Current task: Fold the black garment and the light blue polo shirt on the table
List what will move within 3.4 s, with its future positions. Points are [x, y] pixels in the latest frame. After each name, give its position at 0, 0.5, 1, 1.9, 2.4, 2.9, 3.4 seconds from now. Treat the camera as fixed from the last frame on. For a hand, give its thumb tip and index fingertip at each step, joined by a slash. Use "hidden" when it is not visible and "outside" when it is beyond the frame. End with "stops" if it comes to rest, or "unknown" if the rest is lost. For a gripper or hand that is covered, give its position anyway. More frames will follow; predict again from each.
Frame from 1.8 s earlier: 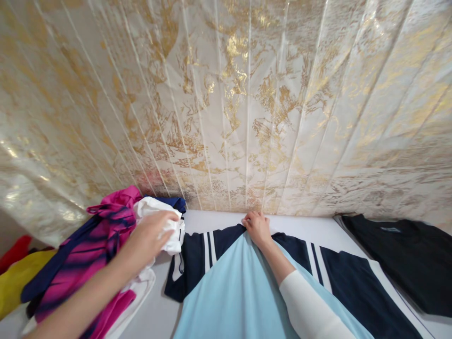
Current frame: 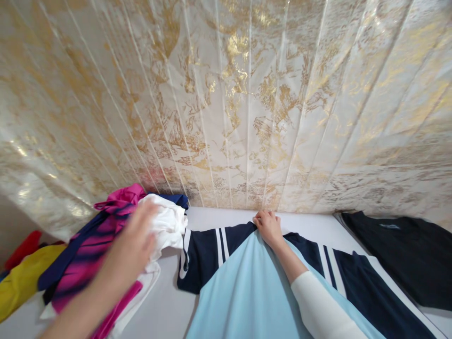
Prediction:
light blue polo shirt with navy sleeves: [258, 294] [253, 300] [269, 313] [267, 321] [265, 304] [265, 295] [266, 310]
right hand: [256, 219]/[255, 222] [248, 220]/[247, 220] [318, 257]/[314, 241] [304, 264]/[303, 243] [304, 235]/[300, 222] [304, 224]/[301, 217] [302, 253]/[296, 233]

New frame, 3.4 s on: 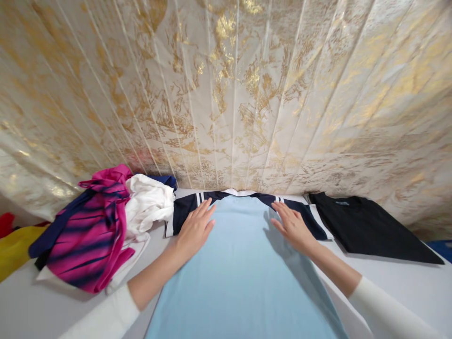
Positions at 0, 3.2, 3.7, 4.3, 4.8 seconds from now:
left hand: [214, 222]/[217, 209] [200, 273]/[204, 259] [218, 194]/[218, 190] [217, 194]/[217, 192] [222, 231]/[221, 213]
right hand: [273, 223]/[271, 208] [240, 209]/[233, 200] [242, 209]/[237, 208] [244, 210]/[238, 209] [248, 214]/[242, 212]

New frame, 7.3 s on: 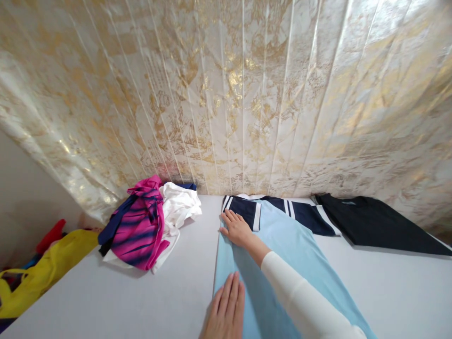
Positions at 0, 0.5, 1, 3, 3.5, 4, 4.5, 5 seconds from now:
light blue polo shirt with navy sleeves: [272, 268] [272, 268] [272, 268] [266, 272] [261, 267] [259, 262] [255, 262] [257, 272]
left hand: [244, 312]/[246, 282] [231, 286]/[239, 269] [232, 286]/[239, 265] [267, 290]/[267, 264] [304, 334]/[313, 334] outside/[307, 338] outside [249, 265]/[242, 242]
right hand: [220, 228]/[222, 214] [224, 210]/[227, 201] [218, 210]/[222, 200] [327, 327]/[321, 324] [319, 220]/[327, 220] unknown

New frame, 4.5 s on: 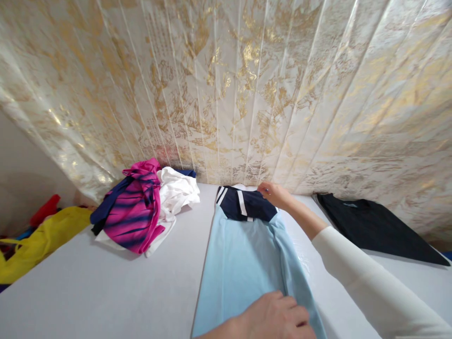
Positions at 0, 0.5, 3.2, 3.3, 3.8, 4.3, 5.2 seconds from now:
light blue polo shirt with navy sleeves: [251, 256] [252, 267] [252, 267] [252, 267] [248, 263] stops
left hand: outside [244, 258]/[238, 235] outside outside outside unknown
right hand: [262, 193]/[256, 193] [257, 218]/[258, 208] [328, 310]/[323, 316] [321, 297]/[316, 301] [283, 244]/[272, 237] [279, 235]/[276, 221] [275, 293]/[270, 259]

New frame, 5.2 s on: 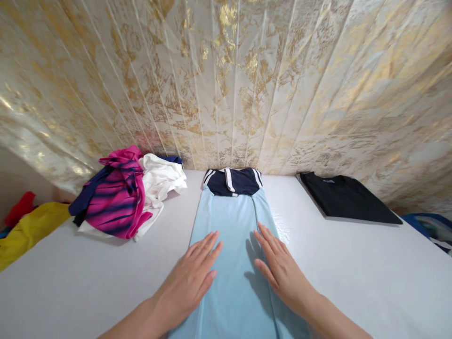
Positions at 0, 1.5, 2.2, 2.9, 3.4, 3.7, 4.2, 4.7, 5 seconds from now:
light blue polo shirt with navy sleeves: [234, 240] [234, 240] [230, 217] [230, 222] [231, 224] stops
left hand: [213, 269]/[227, 244] [226, 238]/[228, 220] [211, 188]/[212, 183] [245, 243]/[262, 236] [249, 199]/[254, 196] [252, 194]/[255, 189] [252, 200]/[254, 190] [230, 207]/[235, 197] [209, 249]/[214, 228]
right hand: [256, 259]/[253, 231] [314, 312]/[295, 297] [254, 197]/[250, 189] [291, 268]/[286, 274] [291, 271]/[285, 276] [291, 270]/[286, 273] [292, 271]/[283, 261] [275, 271]/[266, 268] [272, 272]/[258, 266]

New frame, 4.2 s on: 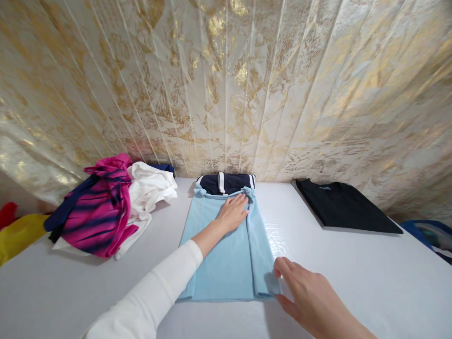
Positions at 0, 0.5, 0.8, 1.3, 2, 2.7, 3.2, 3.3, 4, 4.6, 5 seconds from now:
left hand: [247, 210]/[249, 199] [223, 219]/[228, 207] [198, 268]/[204, 243] [211, 304]/[212, 300] [211, 307]/[212, 304] [209, 296]/[212, 305] [210, 316]/[209, 318] [210, 313]/[212, 314] outside/[277, 293] [202, 255]/[207, 232] [195, 290]/[198, 267]
right hand: [289, 293]/[279, 281] [270, 294]/[260, 289] [267, 295]/[252, 287] [264, 285]/[254, 288] [234, 305]/[229, 302] [231, 301]/[228, 302] [237, 294]/[239, 300] [247, 270]/[243, 274] [241, 210]/[241, 199] [240, 238]/[246, 220] [238, 241]/[245, 221]

